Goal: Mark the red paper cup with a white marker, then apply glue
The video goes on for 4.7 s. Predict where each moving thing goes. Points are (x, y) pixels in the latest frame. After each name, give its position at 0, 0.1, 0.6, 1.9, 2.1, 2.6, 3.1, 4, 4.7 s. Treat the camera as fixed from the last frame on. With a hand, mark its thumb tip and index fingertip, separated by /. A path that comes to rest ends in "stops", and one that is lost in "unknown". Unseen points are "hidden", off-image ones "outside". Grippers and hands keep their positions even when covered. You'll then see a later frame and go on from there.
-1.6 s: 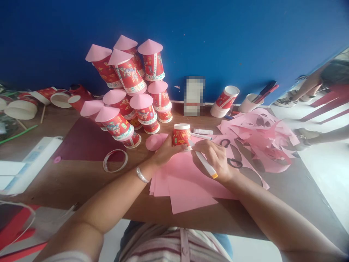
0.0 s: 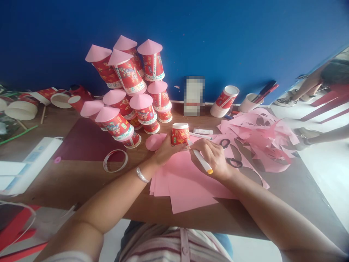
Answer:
left hand: (189, 144)/(184, 140) (189, 144)/(183, 140) (193, 150)/(184, 135) (191, 147)/(182, 136) (192, 149)/(182, 136) (191, 148)/(182, 136) (189, 147)/(181, 135) (185, 142)/(186, 136) unknown
right hand: (195, 149)/(192, 152) (196, 149)/(191, 152) (193, 152)/(187, 152) (192, 152)/(188, 155) (190, 153)/(186, 155) (190, 152)/(188, 154) (192, 152)/(189, 155) (191, 154)/(188, 154) (190, 155)/(187, 155)

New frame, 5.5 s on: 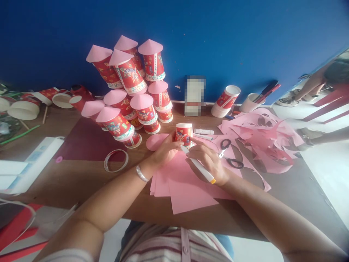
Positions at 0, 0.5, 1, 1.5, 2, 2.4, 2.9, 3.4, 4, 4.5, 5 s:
white marker-like tool with orange end: (200, 167) (203, 162) (203, 158) (203, 158) (202, 162) (204, 161) (202, 159) (202, 159) (206, 157) (209, 154) (213, 151)
left hand: (187, 142)/(186, 137) (191, 147)/(186, 138) (196, 149)/(189, 139) (195, 149)/(189, 140) (193, 147)/(186, 139) (191, 148)/(186, 139) (194, 150)/(187, 138) (194, 151)/(188, 138) (189, 148)/(188, 139) (184, 147)/(189, 140) (184, 146)/(188, 138)
right hand: (188, 159)/(185, 157) (191, 152)/(190, 153) (193, 149)/(191, 150) (195, 149)/(191, 150) (195, 150)/(190, 155) (194, 150)/(191, 151) (194, 150)/(189, 150) (194, 150)/(189, 149) (196, 147)/(192, 146) (199, 144)/(196, 145) (199, 141)/(199, 143)

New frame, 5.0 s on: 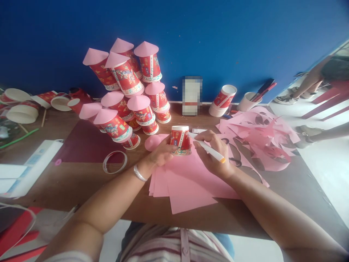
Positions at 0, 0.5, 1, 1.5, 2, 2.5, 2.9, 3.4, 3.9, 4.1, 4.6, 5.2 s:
white marker-like tool with orange end: (210, 150) (211, 149) (211, 151) (195, 167) (193, 164) (193, 164) (195, 162) (199, 159) (201, 157) (204, 156) (207, 155) (208, 155)
left hand: (181, 146)/(186, 138) (180, 146)/(182, 139) (180, 145)/(182, 139) (187, 148)/(182, 139) (188, 150)/(182, 137) (188, 149)/(182, 138) (186, 146)/(182, 140) (184, 144)/(183, 140) stops
right hand: (196, 141)/(196, 142) (196, 142)/(197, 143) (196, 143)/(197, 146) (188, 155)/(183, 158) (188, 154)/(183, 156) (188, 155)/(181, 155) (190, 153)/(182, 153) (192, 149)/(188, 151) (193, 147)/(190, 149) stops

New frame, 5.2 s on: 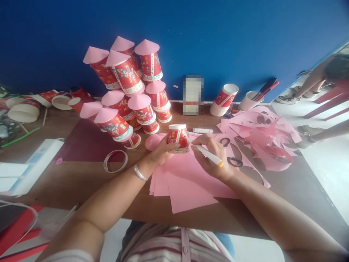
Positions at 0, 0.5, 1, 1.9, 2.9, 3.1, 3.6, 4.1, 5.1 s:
white marker-like tool with orange end: (209, 155) (208, 156) (209, 155) (206, 158) (208, 158) (207, 157) (203, 161) (207, 159) (207, 161)

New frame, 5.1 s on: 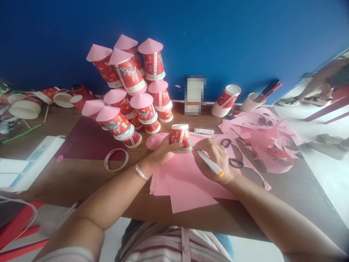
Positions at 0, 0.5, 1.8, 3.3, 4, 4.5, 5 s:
white marker-like tool with orange end: (208, 162) (206, 162) (207, 158) (207, 158) (202, 162) (201, 163) (207, 159)
left hand: (187, 143)/(187, 143) (188, 144)/(187, 144) (190, 147)/(189, 142) (191, 148)/(188, 144) stops

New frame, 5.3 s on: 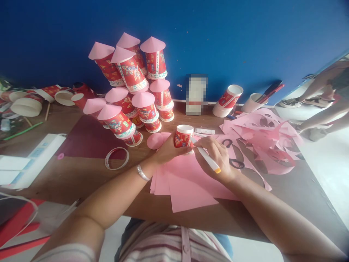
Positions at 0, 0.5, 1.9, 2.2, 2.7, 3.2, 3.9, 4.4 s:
white marker-like tool with orange end: (208, 159) (202, 163) (202, 162) (200, 162) (204, 163) (205, 160) (203, 163) (207, 164)
left hand: (194, 149)/(188, 144) (194, 149)/(186, 141) (196, 149)/(186, 140) (196, 149)/(186, 137) (196, 150)/(186, 136) (197, 150)/(188, 140) (195, 151)/(186, 137) (189, 144)/(188, 142)
right hand: (197, 148)/(194, 148) (193, 152)/(190, 154) (195, 151)/(190, 152) (192, 152)/(188, 154) (195, 152)/(190, 152) stops

